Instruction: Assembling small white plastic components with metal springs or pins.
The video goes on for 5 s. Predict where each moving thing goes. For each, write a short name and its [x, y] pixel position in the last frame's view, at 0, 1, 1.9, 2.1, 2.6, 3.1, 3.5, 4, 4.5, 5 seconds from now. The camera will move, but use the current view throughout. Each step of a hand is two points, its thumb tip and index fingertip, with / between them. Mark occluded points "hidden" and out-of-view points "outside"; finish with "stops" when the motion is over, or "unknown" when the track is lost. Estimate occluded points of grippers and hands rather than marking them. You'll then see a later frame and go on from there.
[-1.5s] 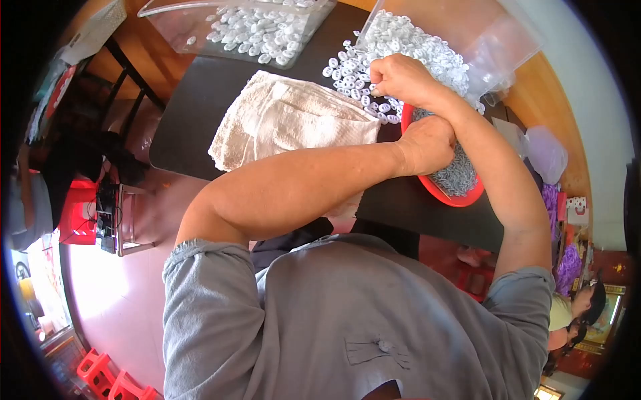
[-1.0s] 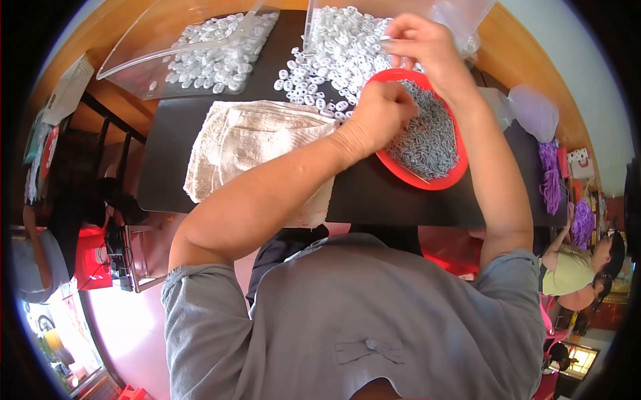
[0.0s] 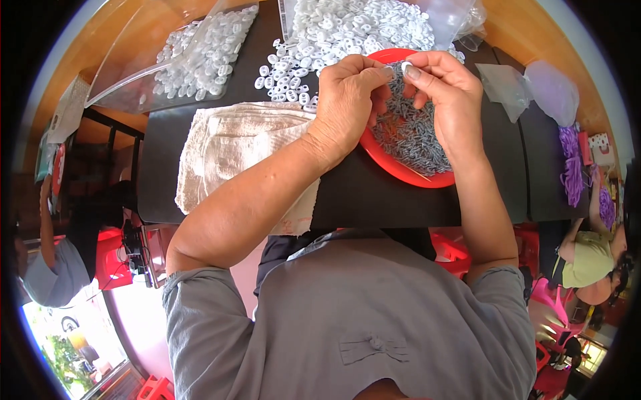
white oval plastic cap: [406, 68] [406, 71] [407, 95] [403, 95] hidden hidden hidden hidden hidden hidden
white oval plastic base: [389, 69] [400, 74] [405, 97] [401, 96] hidden hidden hidden hidden hidden hidden
small metal spring: hidden hidden hidden hidden hidden [399, 94] [404, 94] [410, 87] [419, 80] [421, 86]
left hand: [388, 69]/[389, 80] [400, 76]/[397, 83] [420, 113]/[412, 89] [417, 108]/[406, 90] outside [298, 67]/[299, 62] [299, 82]/[295, 77] [303, 87]/[298, 82] [406, 86]/[406, 78] [408, 94]/[414, 87]
right hand: [412, 70]/[408, 63] [418, 70]/[407, 73] [416, 86]/[409, 100] [416, 87]/[406, 100] [407, 121]/[409, 105] [408, 97]/[410, 94] [409, 93]/[408, 89] [415, 90]/[399, 74] [431, 83]/[410, 64] [433, 88]/[410, 71]

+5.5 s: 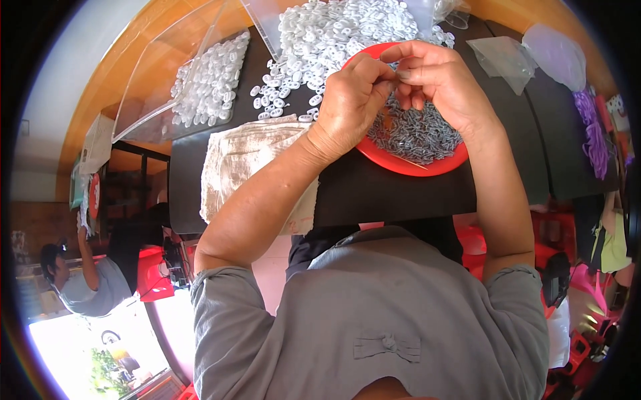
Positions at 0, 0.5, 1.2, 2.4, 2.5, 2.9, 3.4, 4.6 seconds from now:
white oval plastic base: hidden hidden hidden [382, 79] [382, 79] [386, 66] [380, 60] hidden
small metal spring: [396, 73] [395, 71] hidden [382, 64] [383, 63] [389, 63] [383, 61] [386, 67]
left hand: [388, 86]/[387, 78] [390, 88]/[389, 81] [380, 81]/[381, 79] [376, 64]/[375, 68] [375, 63]/[377, 66] [384, 69]/[385, 73] [375, 64]/[381, 72] [380, 71]/[378, 76]
right hand: [403, 71]/[385, 63] [401, 71]/[383, 67] [404, 75]/[388, 66] [389, 72]/[387, 65] [389, 71]/[387, 65] [398, 64]/[396, 57] stops

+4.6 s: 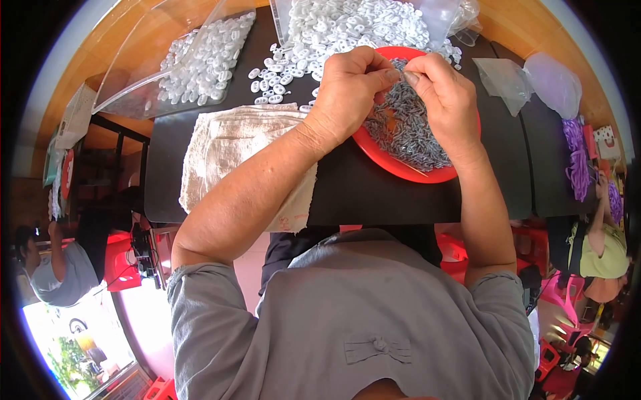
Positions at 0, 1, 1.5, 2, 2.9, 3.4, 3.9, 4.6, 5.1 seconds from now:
right hand: [412, 72]/[413, 69] [414, 66]/[413, 63] [405, 70]/[402, 67] [406, 70]/[403, 66] [409, 70]/[407, 68] [416, 69]/[413, 69] [410, 68]/[408, 67] [404, 71]/[402, 76] [399, 75]/[394, 78]

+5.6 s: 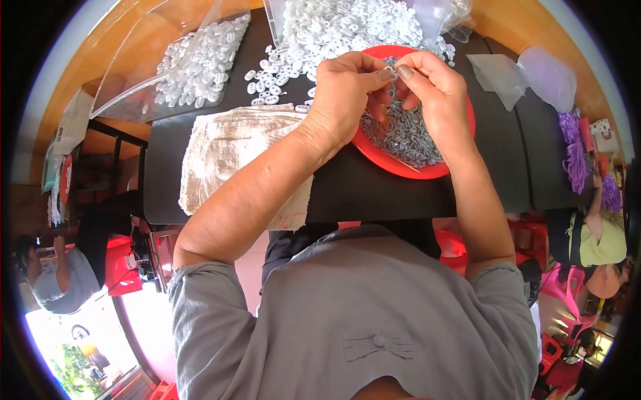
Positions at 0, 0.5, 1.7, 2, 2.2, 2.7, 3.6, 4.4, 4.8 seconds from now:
right hand: [402, 67]/[396, 69] [403, 72]/[400, 69] [402, 71]/[400, 66] [404, 72]/[402, 67] [405, 71]/[402, 64] [405, 79]/[396, 70] [400, 74]/[399, 69] [399, 74]/[393, 70] [410, 62]/[403, 51]

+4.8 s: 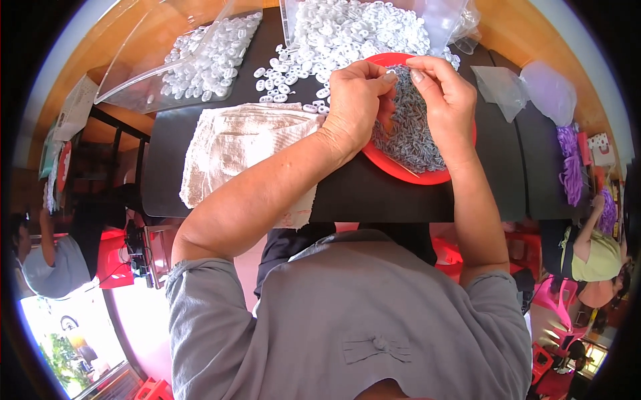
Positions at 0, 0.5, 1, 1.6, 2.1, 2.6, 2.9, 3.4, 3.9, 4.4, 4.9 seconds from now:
white oval plastic cap: hidden hidden hidden [269, 69] [273, 68] [268, 68] [325, 16] [415, 67] [410, 72] stops
left hand: [395, 76]/[394, 82] [396, 80]/[396, 87] [400, 77]/[398, 83] [405, 73]/[407, 67] [417, 69]/[404, 55] [415, 78]/[401, 59] [399, 84]/[399, 89] [394, 72]/[393, 80] [391, 75]/[390, 81] [392, 77]/[389, 83] [403, 79]/[397, 83]
right hand: [419, 71]/[413, 59] [410, 81]/[406, 75] [418, 78]/[411, 69] [274, 67]/[267, 64] [278, 66]/[277, 61] [278, 62]/[270, 62] [330, 16]/[323, 15] [422, 65]/[412, 64] [417, 70]/[408, 68] stops

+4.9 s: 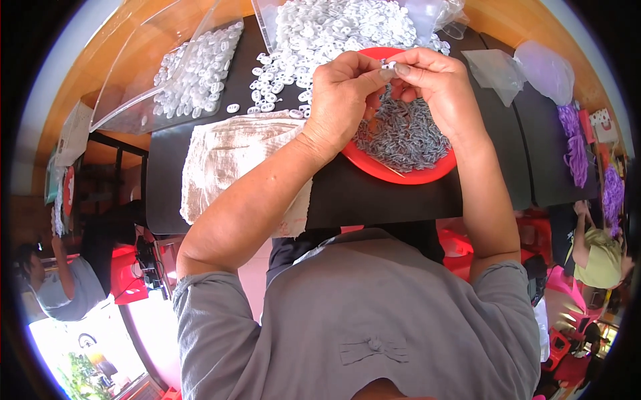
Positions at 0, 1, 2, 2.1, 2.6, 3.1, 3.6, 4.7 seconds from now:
white oval plastic base: [386, 68] [393, 80] [387, 87] [384, 87] hidden hidden hidden hidden
white oval plastic cap: [391, 66] [395, 78] [389, 86] [386, 85] hidden hidden hidden hidden
left hand: [387, 74]/[382, 79] [402, 95]/[395, 73] [408, 100]/[398, 84] [405, 101]/[396, 83] [137, 16]/[133, 18] [263, 90]/[239, 84] [303, 81]/[294, 76] [289, 95]/[284, 90]
right hand: [401, 66]/[390, 65] [405, 71]/[401, 90] [399, 80]/[393, 96] [399, 79]/[386, 93] [366, 162]/[370, 136] [392, 116]/[393, 91] [396, 92]/[397, 84] [396, 80]/[390, 77]

